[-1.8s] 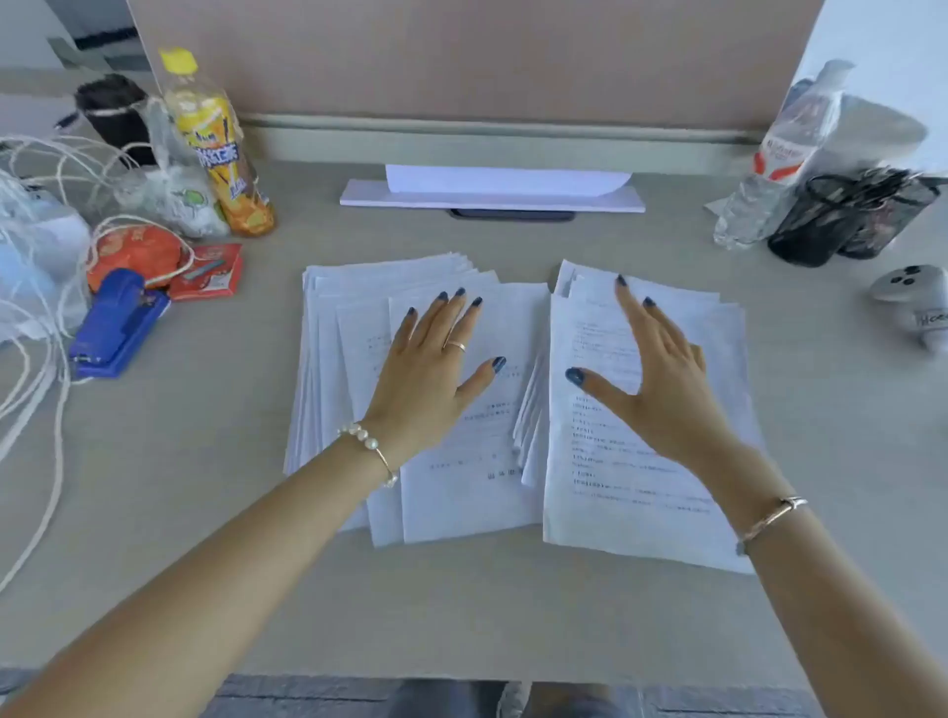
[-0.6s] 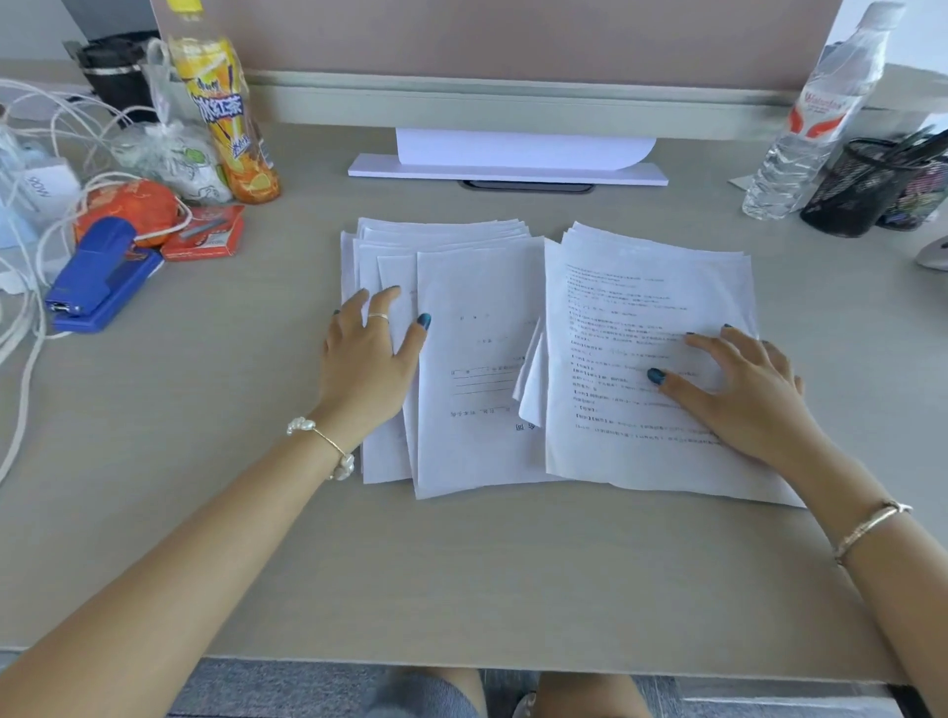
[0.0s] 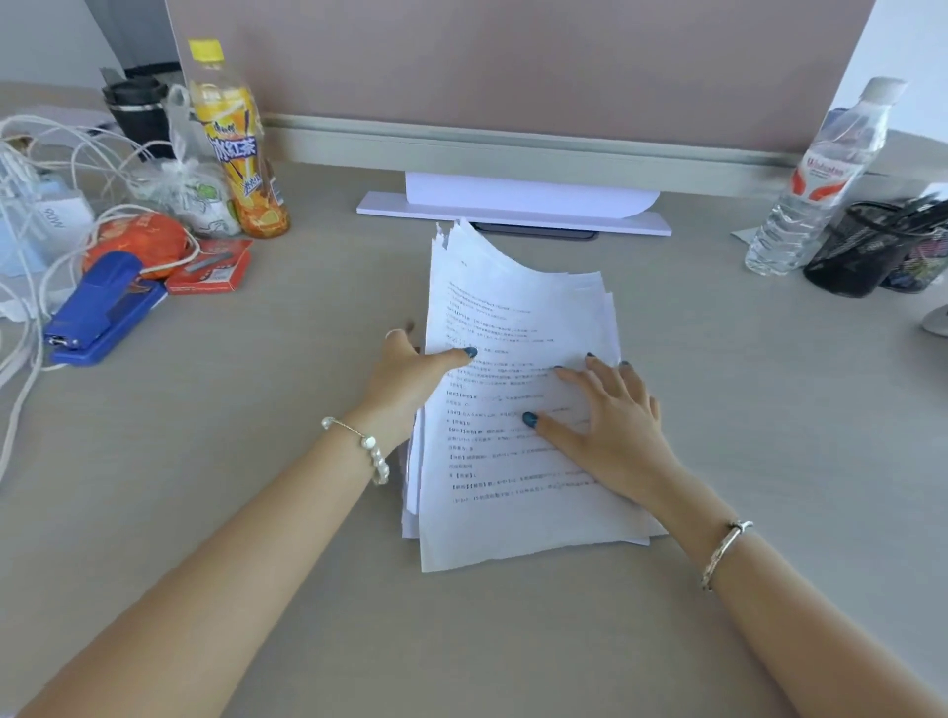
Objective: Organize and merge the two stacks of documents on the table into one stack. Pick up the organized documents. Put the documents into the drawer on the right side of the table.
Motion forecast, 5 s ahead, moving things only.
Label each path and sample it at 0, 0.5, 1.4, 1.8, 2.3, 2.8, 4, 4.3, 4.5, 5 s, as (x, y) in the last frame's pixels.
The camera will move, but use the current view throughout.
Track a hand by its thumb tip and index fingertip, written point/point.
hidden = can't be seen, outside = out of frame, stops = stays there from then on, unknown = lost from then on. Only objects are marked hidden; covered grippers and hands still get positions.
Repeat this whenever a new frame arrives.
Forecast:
stack of white printed documents: (521, 403) (633, 211) (673, 262) (652, 264) (661, 255) (827, 288) outside outside outside outside
left hand: (475, 346)/(429, 320) (535, 238)/(537, 203) (582, 372)/(568, 346) (560, 401)/(552, 383) (555, 402)/(546, 374) (694, 449)/(687, 408) outside outside outside outside
right hand: (531, 411)/(557, 360) (694, 255)/(682, 254) (680, 393)/(691, 401) (657, 430)/(663, 420) (689, 421)/(684, 412) (918, 446)/(921, 416) outside outside unknown

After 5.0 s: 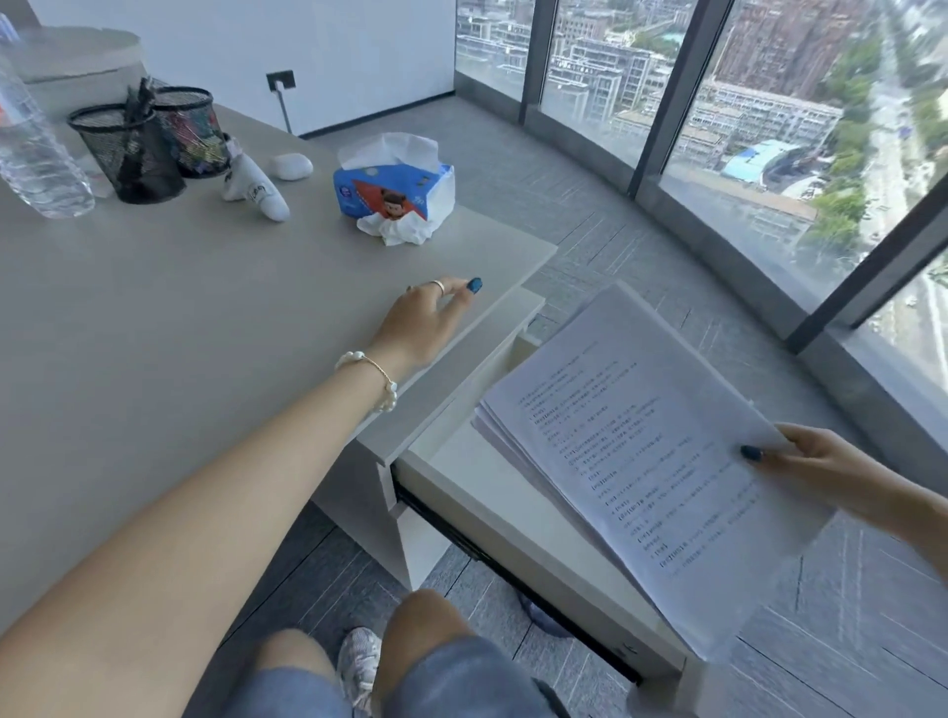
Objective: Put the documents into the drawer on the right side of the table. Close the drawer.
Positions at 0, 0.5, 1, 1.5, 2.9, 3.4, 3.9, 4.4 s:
stack of white printed documents: (649, 459) (624, 454) (622, 459) (618, 458) (570, 472) (559, 479) (571, 477) (571, 477)
right hand: (736, 447)/(724, 440) (720, 454)/(693, 447) (719, 456)/(693, 448) (708, 454)/(683, 447) (641, 456)/(637, 454) (622, 464)/(632, 454) (651, 464)/(679, 403) (700, 509)/(738, 445)

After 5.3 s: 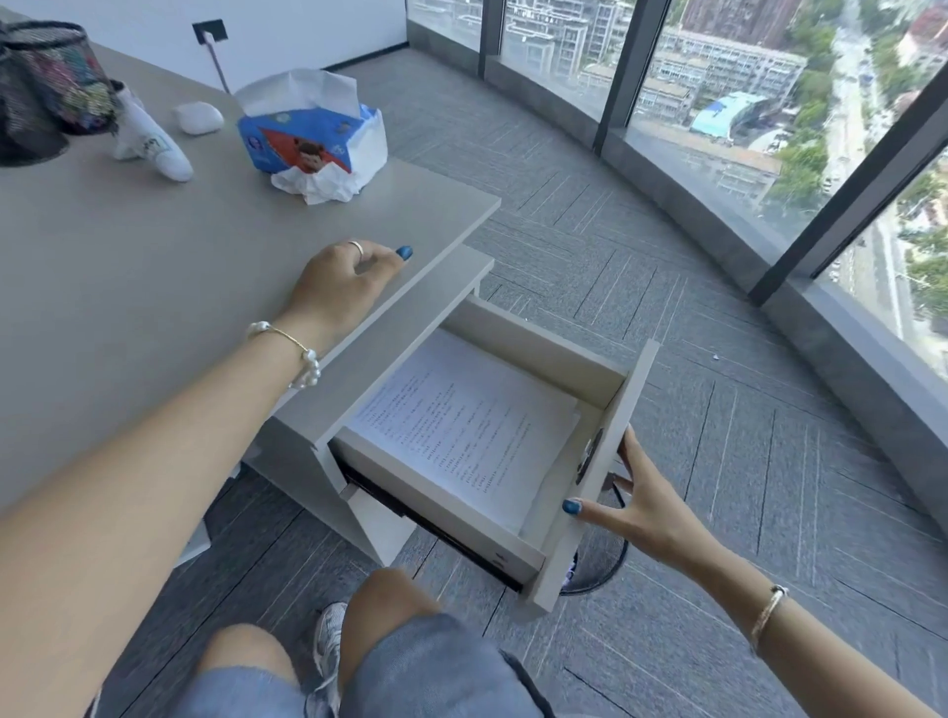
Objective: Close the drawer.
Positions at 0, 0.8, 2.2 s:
light gray drawer: (481, 441) (442, 408) (413, 368)
right hand: (561, 506)/(611, 407) (441, 450)/(502, 363) (377, 396)/(436, 327)

